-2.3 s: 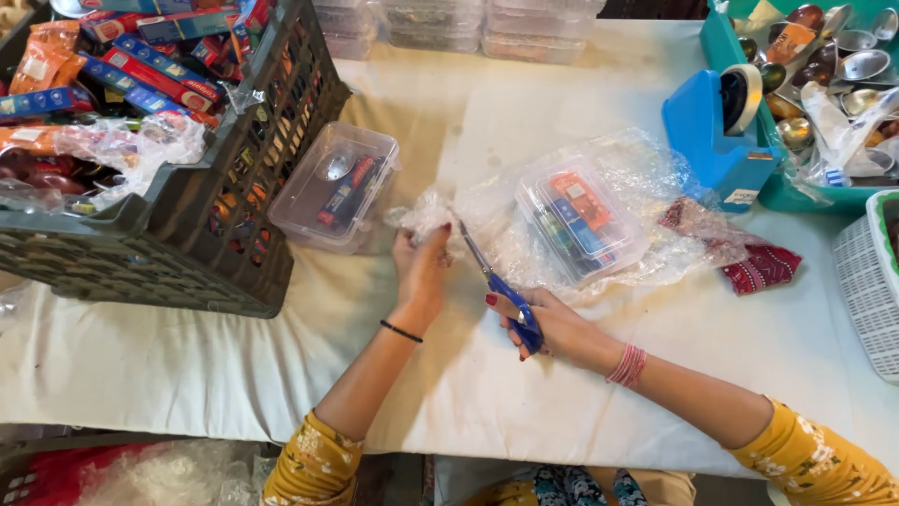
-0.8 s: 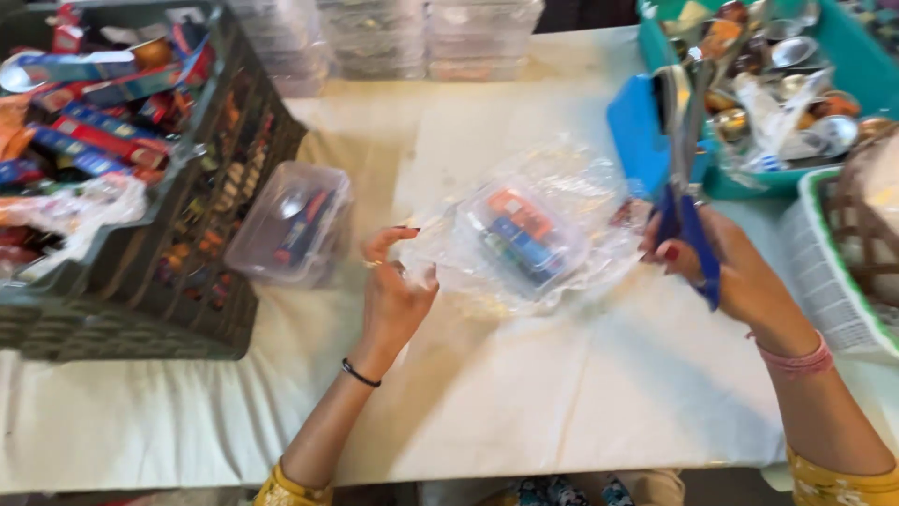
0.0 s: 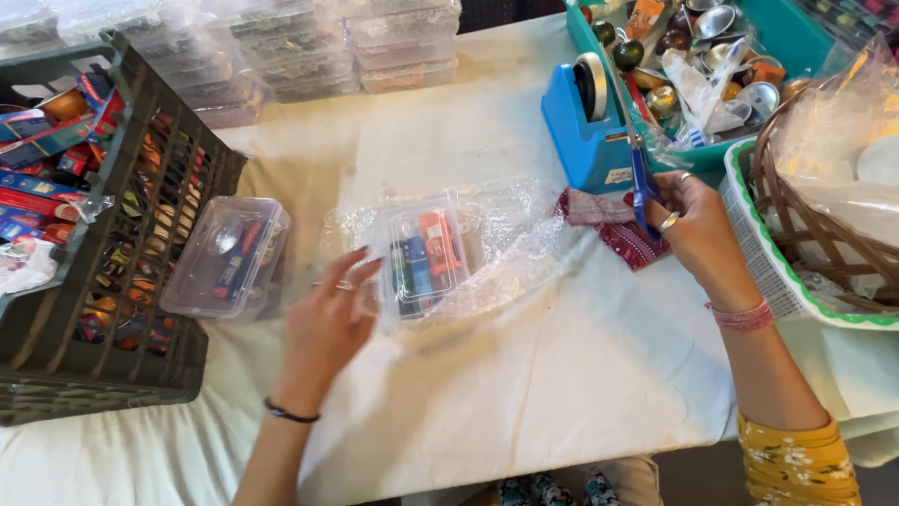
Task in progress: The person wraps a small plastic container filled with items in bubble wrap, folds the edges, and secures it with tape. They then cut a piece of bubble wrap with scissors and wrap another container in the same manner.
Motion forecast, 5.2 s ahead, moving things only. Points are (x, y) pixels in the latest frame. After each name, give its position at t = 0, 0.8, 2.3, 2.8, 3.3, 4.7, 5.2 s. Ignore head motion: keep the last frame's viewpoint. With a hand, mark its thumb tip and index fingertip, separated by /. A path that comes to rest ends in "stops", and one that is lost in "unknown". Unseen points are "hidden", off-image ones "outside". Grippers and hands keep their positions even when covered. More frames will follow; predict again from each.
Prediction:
blue-handled scissors: (641, 171) (690, 105) (688, 126) stops
bubble wrap sheet: (457, 256) (456, 288) (438, 296) stops
crumpled white plastic wrap: (25, 264) (25, 264) (26, 265) hidden hidden outside outside
left hand: (371, 296)/(379, 269) (527, 407)/(552, 380) (27, 296)/(15, 295) unknown
right hand: (641, 199)/(641, 185) (675, 140)/(701, 141) (483, 302)/(480, 276) (492, 295)/(487, 270) (495, 293)/(492, 269) stops

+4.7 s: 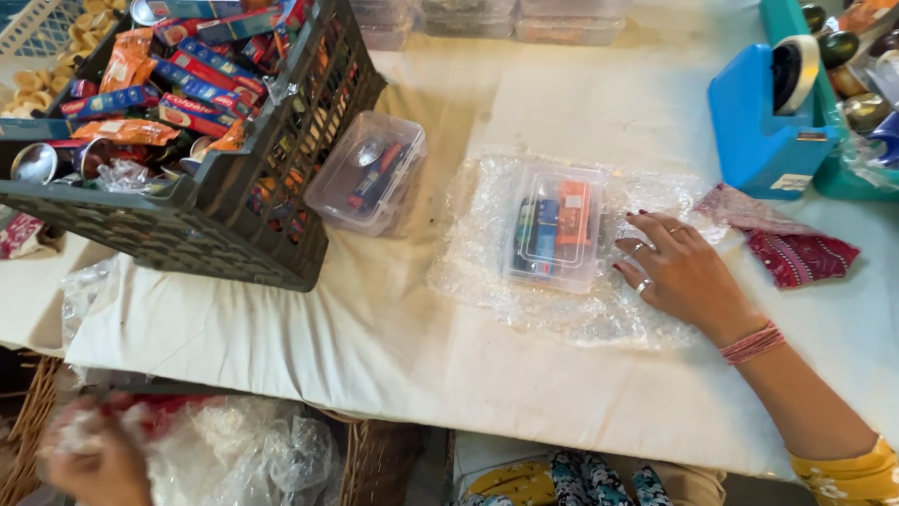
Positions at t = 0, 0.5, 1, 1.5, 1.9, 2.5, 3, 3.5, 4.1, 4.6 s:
clear plastic box with orange and blue packets: (553, 228) (553, 228) (553, 228) (554, 224) (602, 214) (576, 202) (588, 212) (588, 212) (606, 202) (595, 216)
bubble wrap sheet: (569, 250) (569, 250) (569, 250) (574, 239) (606, 233) (588, 239) (584, 239) (608, 206) (599, 195) (592, 206)
crumpled white plastic wrap: (81, 429) (303, 435) (274, 448) hidden hidden hidden hidden hidden hidden hidden
left hand: (105, 411)/(101, 408) (307, 439)/(292, 416) (339, 459)/(345, 438) (391, 365)/(407, 321) (544, 194)/(548, 157) (559, 282)/(495, 224) (575, 356)/(581, 326) (532, 262)/(539, 252) (595, 200)/(600, 165) (599, 225)/(592, 174)
right hand: (621, 268)/(621, 245) (619, 268)/(619, 245) (619, 262)/(620, 238) (567, 299)/(558, 240) (665, 230)/(627, 197) (594, 245)/(593, 198) (594, 282)/(597, 219) (675, 243)/(672, 226) (667, 185)/(671, 189) (614, 142)/(627, 118)

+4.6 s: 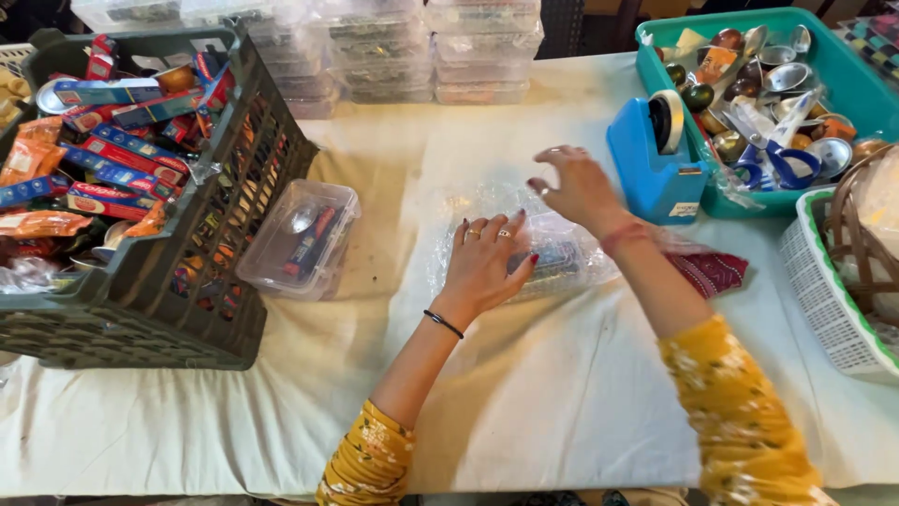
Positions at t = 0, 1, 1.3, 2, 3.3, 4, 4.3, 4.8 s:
clear plastic box with orange and blue packets: (527, 253) (515, 268) (512, 273) (514, 273) (525, 254) stops
bubble wrap sheet: (523, 245) (523, 260) (517, 263) (513, 262) (525, 253) (524, 257) (521, 252) (520, 249)
left hand: (532, 262)/(519, 215) (463, 229)/(473, 179) (467, 241)/(457, 189) (533, 285)/(504, 218) (538, 287)/(513, 245) (539, 286)/(511, 245) (538, 286)/(506, 234) (540, 289)/(504, 228)
right hand: (534, 184)/(542, 163) (527, 300)/(522, 250) (531, 305)/(525, 250) (537, 299)/(517, 254) (696, 148)/(699, 152) (697, 185)/(692, 186) (665, 199)/(658, 200) (521, 242)/(522, 240)

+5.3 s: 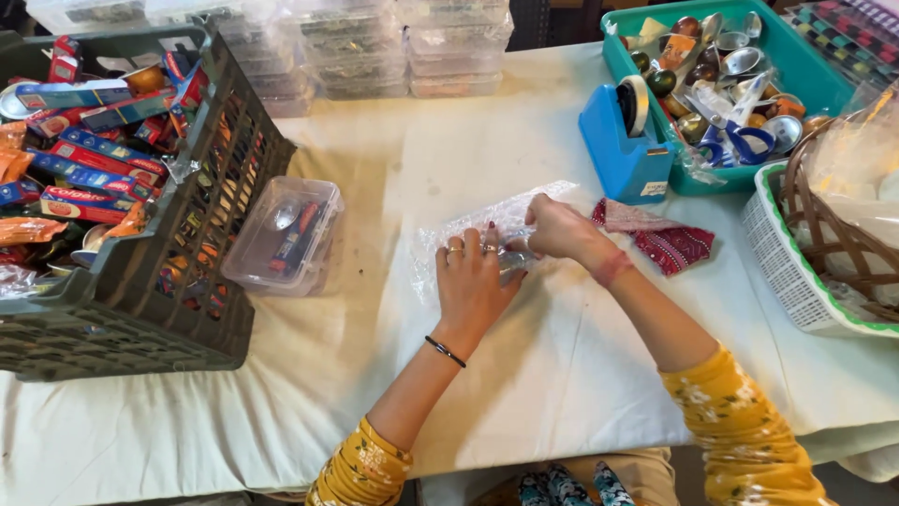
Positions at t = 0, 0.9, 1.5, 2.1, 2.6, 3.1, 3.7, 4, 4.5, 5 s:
clear plastic box with orange and blue packets: (496, 239) (485, 225) (486, 235) (477, 234) (478, 234) (482, 238) (488, 239) stops
bubble wrap sheet: (496, 236) (485, 218) (486, 238) (474, 231) (478, 228) (479, 228) (488, 236) (492, 240) (493, 244) (490, 247)
left hand: (520, 277)/(491, 226) (454, 202)/(451, 181) (462, 168)/(464, 156) (380, 145)/(394, 135) (401, 176)/(404, 140) (471, 192)/(462, 180) (474, 190)/(477, 171) (490, 192)/(499, 168) (481, 194)/(488, 179) (473, 193)/(482, 173)
right hand: (515, 247)/(534, 220) (510, 237)/(529, 190) (519, 185)/(536, 177) (512, 196)/(527, 183) (515, 194)/(530, 181) (514, 197)/(527, 182) (499, 199)/(506, 188) (512, 187)/(528, 146) (516, 196)/(519, 180) (499, 196)/(501, 172)

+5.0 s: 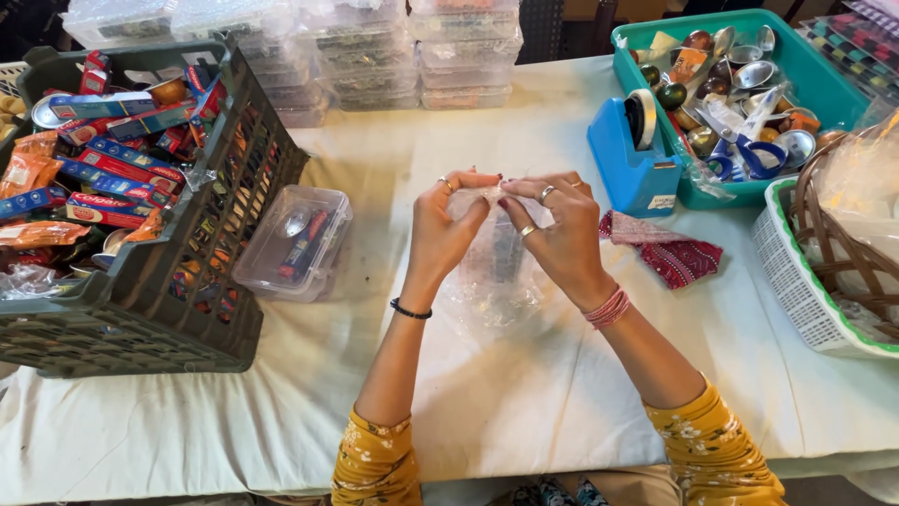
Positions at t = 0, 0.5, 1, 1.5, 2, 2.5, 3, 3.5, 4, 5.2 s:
left hand: (481, 199)/(490, 180) (485, 202)/(493, 188) (473, 231)/(479, 190) (479, 227)/(490, 206) (485, 230)/(497, 212) (489, 230)/(499, 211) (490, 227)/(500, 208) (497, 230)/(503, 210) (503, 237)/(508, 219) (501, 236)/(480, 238)
right hand: (505, 202)/(508, 179) (510, 205)/(506, 194) (499, 227)/(494, 210) (595, 170)/(600, 153) (671, 137)/(677, 148) (678, 128)/(672, 130) (689, 169)/(687, 173) (650, 191)/(648, 196) (524, 203)/(536, 220) (527, 237)/(554, 216)

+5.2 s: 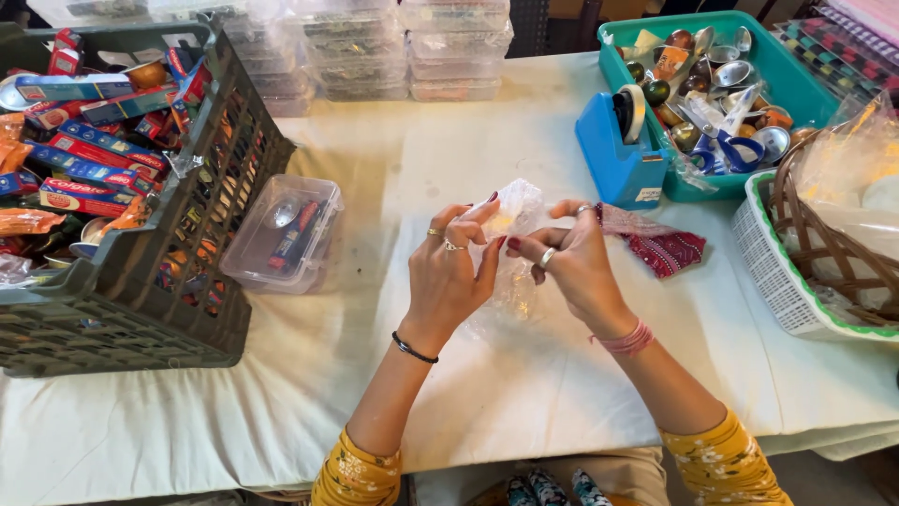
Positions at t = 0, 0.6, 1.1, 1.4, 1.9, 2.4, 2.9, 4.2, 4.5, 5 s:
clear plastic box with orange and blue packets: (501, 242) (479, 226) (455, 197) (513, 205) (498, 261) (482, 244) (499, 236) stops
bubble wrap sheet: (504, 247) (482, 232) (464, 195) (522, 198) (498, 256) (482, 232) (499, 226) stops
left hand: (495, 237)/(476, 239) (479, 224)/(430, 186) (424, 226)/(413, 217) (490, 259)/(466, 216) (490, 253)/(472, 205) (441, 171)/(440, 181) (471, 165)/(443, 153) (489, 193)/(484, 188) (484, 193)/(481, 183) (493, 202)/(490, 195)
right hand: (519, 239)/(546, 218) (497, 244)/(530, 238) (464, 313)/(473, 291) (558, 193)/(542, 189) (516, 261)/(521, 190) (533, 195)/(537, 189) (497, 187)/(526, 169) (516, 178)/(519, 166) (531, 188)/(514, 167) (523, 199)/(510, 182)

